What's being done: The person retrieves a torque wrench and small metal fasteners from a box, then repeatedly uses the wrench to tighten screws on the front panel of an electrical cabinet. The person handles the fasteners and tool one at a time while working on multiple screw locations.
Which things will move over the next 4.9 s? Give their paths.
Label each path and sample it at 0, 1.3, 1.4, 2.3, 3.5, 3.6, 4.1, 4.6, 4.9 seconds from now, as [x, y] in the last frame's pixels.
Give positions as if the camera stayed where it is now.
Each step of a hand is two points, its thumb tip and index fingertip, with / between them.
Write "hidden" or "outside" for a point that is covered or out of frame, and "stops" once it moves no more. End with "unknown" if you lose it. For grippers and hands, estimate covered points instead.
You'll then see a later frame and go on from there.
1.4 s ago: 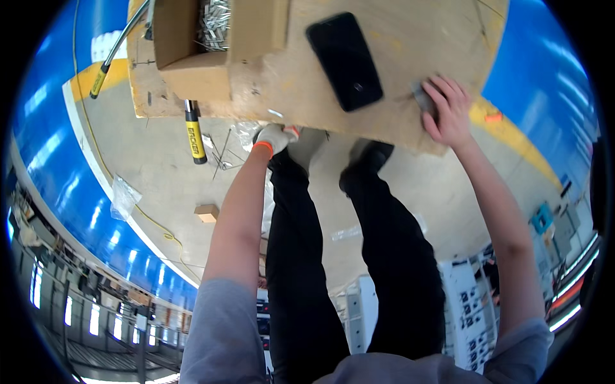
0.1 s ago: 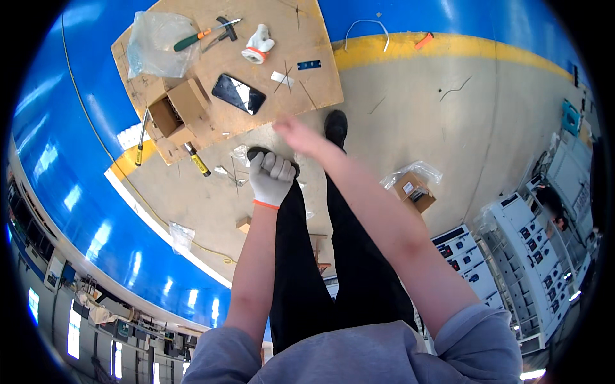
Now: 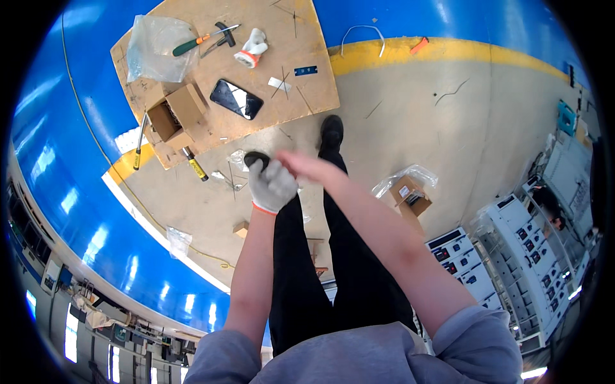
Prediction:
long yellow-handled rivet tool: [143, 127] [143, 127] [143, 127] [143, 127] [149, 178] [162, 210] [322, 311] [408, 297] [456, 282]
small cardboard box of rivets: [175, 115] [175, 115] [175, 115] [175, 115] [191, 113] [205, 129] [269, 133] [254, 236] [249, 283]
white work glove with orange cuff: [272, 186] [338, 232] [408, 218] [251, 60] [251, 60] [251, 60] [251, 60] hidden hidden
left hand: [262, 161]/[269, 178] [280, 250]/[282, 240] [149, 234]/[162, 201] [262, 186]/[269, 179] [179, 180]/[188, 181] [197, 214]/[208, 214] [338, 293]/[351, 291] [442, 282]/[452, 272] [445, 275]/[454, 264]
right hand: [275, 155]/[273, 165] [355, 218]/[352, 221] [420, 201]/[412, 208] [261, 192]/[251, 197] [215, 115]/[218, 113] [228, 130]/[236, 123] [289, 124]/[294, 119] [277, 232]/[283, 216] [267, 287]/[271, 273]

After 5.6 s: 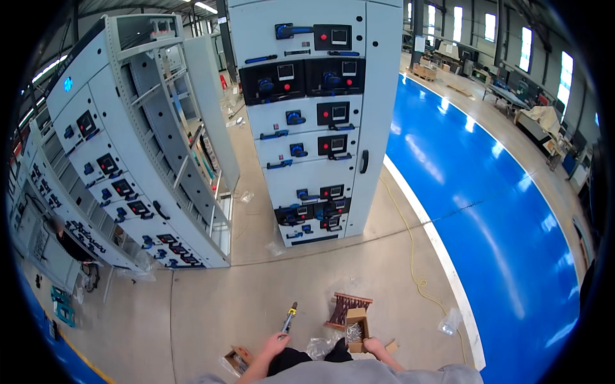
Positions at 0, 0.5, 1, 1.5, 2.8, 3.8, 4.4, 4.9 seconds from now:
long yellow-handled rivet tool: [288, 322] [280, 305] [266, 224] [262, 216] hidden hidden hidden hidden
small cardboard box of rivets: [357, 331] [298, 279] [269, 247] [261, 241] [287, 230] [269, 230] [271, 232] [270, 237]
small blue label plate: hidden hidden hidden hidden hidden [270, 119] [310, 216] [286, 151]
left hand: [290, 335]/[286, 336] [286, 279]/[298, 292] [260, 246]/[276, 250] [255, 240]/[266, 241] [281, 246]/[284, 252] [264, 250]/[269, 255] [269, 250]/[272, 255] [270, 256]/[274, 261]
right hand: [364, 340]/[365, 343] [313, 290]/[318, 298] [279, 253]/[287, 265] [265, 224]/[271, 239] [286, 148]/[289, 135] [270, 120]/[271, 118] [311, 211]/[305, 213] [291, 154]/[289, 151]

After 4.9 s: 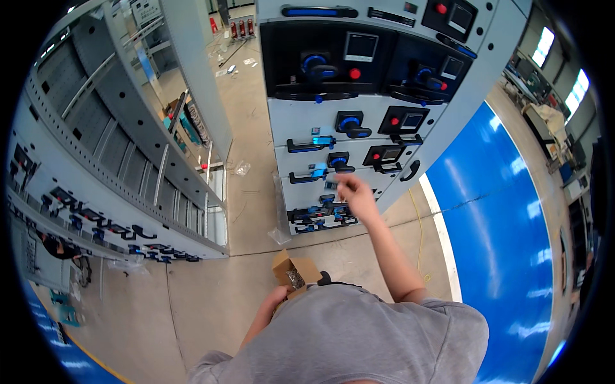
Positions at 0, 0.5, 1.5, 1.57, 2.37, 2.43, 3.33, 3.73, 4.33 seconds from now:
small blue label plate: [332, 179] [297, 41] [288, 39] [297, 38] hidden hidden hidden hidden hidden
left hand: [291, 288]/[296, 292] [286, 294]/[289, 298] [287, 267]/[289, 272] [290, 261]/[291, 266] [288, 277]/[288, 282] [288, 278]/[288, 283] [286, 288]/[286, 293] [286, 284]/[287, 289] [296, 257]/[296, 263]
right hand: [340, 186]/[335, 178] [308, 42]/[307, 34] [303, 42]/[299, 37] [312, 43]/[308, 39] [333, 90]/[331, 87] [332, 89]/[331, 87] [320, 95]/[323, 91] [336, 89]/[347, 76] outside

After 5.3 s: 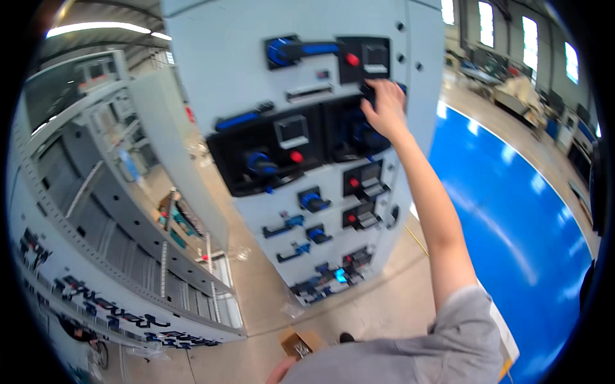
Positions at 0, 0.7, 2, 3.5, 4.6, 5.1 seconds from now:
small cardboard box of rivets: [302, 345] [302, 349] [315, 336] [321, 342] [313, 348] [332, 328]
left hand: [299, 353]/[301, 358] [303, 356]/[305, 361] [316, 355]/[319, 353] [317, 359]/[317, 361] [308, 365]/[309, 367] [330, 348]/[331, 346]
right hand: [366, 101]/[371, 83] [370, 115]/[375, 95] [315, 353]/[315, 351] [324, 363]/[325, 360] [318, 368]/[316, 366] [335, 352]/[333, 349]

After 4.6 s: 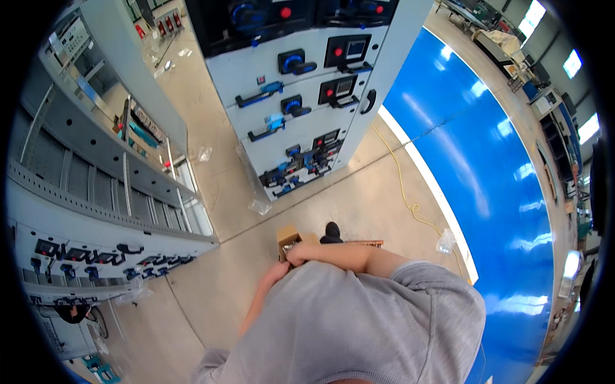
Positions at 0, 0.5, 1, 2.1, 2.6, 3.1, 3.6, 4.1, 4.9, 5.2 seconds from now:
small cardboard box of rivets: [292, 243] [309, 217] [326, 211] [324, 224] [318, 246] [308, 247] [309, 243] [317, 243] [309, 246] [316, 254]
left hand: [290, 263]/[290, 265] [312, 240]/[311, 238] [330, 227]/[329, 231] [324, 246]/[323, 248] [317, 266]/[316, 268] [311, 268]/[310, 267] [313, 260]/[313, 261] [317, 258]/[317, 259] [311, 267]/[311, 269] [314, 274]/[313, 279]
right hand: [300, 266]/[298, 263] [315, 245]/[312, 242] [329, 230]/[325, 229] [326, 242]/[325, 241] [320, 265]/[321, 262] [310, 269]/[312, 265] [314, 264]/[313, 261] [317, 262]/[314, 259] [311, 265]/[310, 260] [316, 270]/[311, 264]

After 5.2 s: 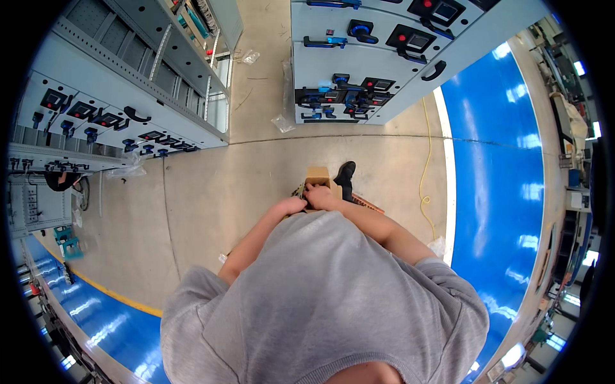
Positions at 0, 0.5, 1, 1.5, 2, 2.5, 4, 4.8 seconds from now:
small cardboard box of rivets: [318, 184] [314, 180] [313, 172] [314, 175] [308, 176] [312, 175] [303, 181] [305, 181]
left hand: [306, 204]/[303, 209] [304, 199]/[301, 202] [302, 194]/[300, 197] [300, 196]/[300, 200] [299, 197]/[301, 200] [304, 196]/[306, 194] [298, 198]/[296, 203] [301, 195]/[297, 199]
right hand: [309, 201]/[308, 193] [307, 199]/[309, 197] [307, 196]/[309, 192] [308, 197]/[309, 193] [306, 196]/[307, 195] [306, 197]/[308, 195] [319, 180]/[319, 183] [316, 189]/[322, 187]

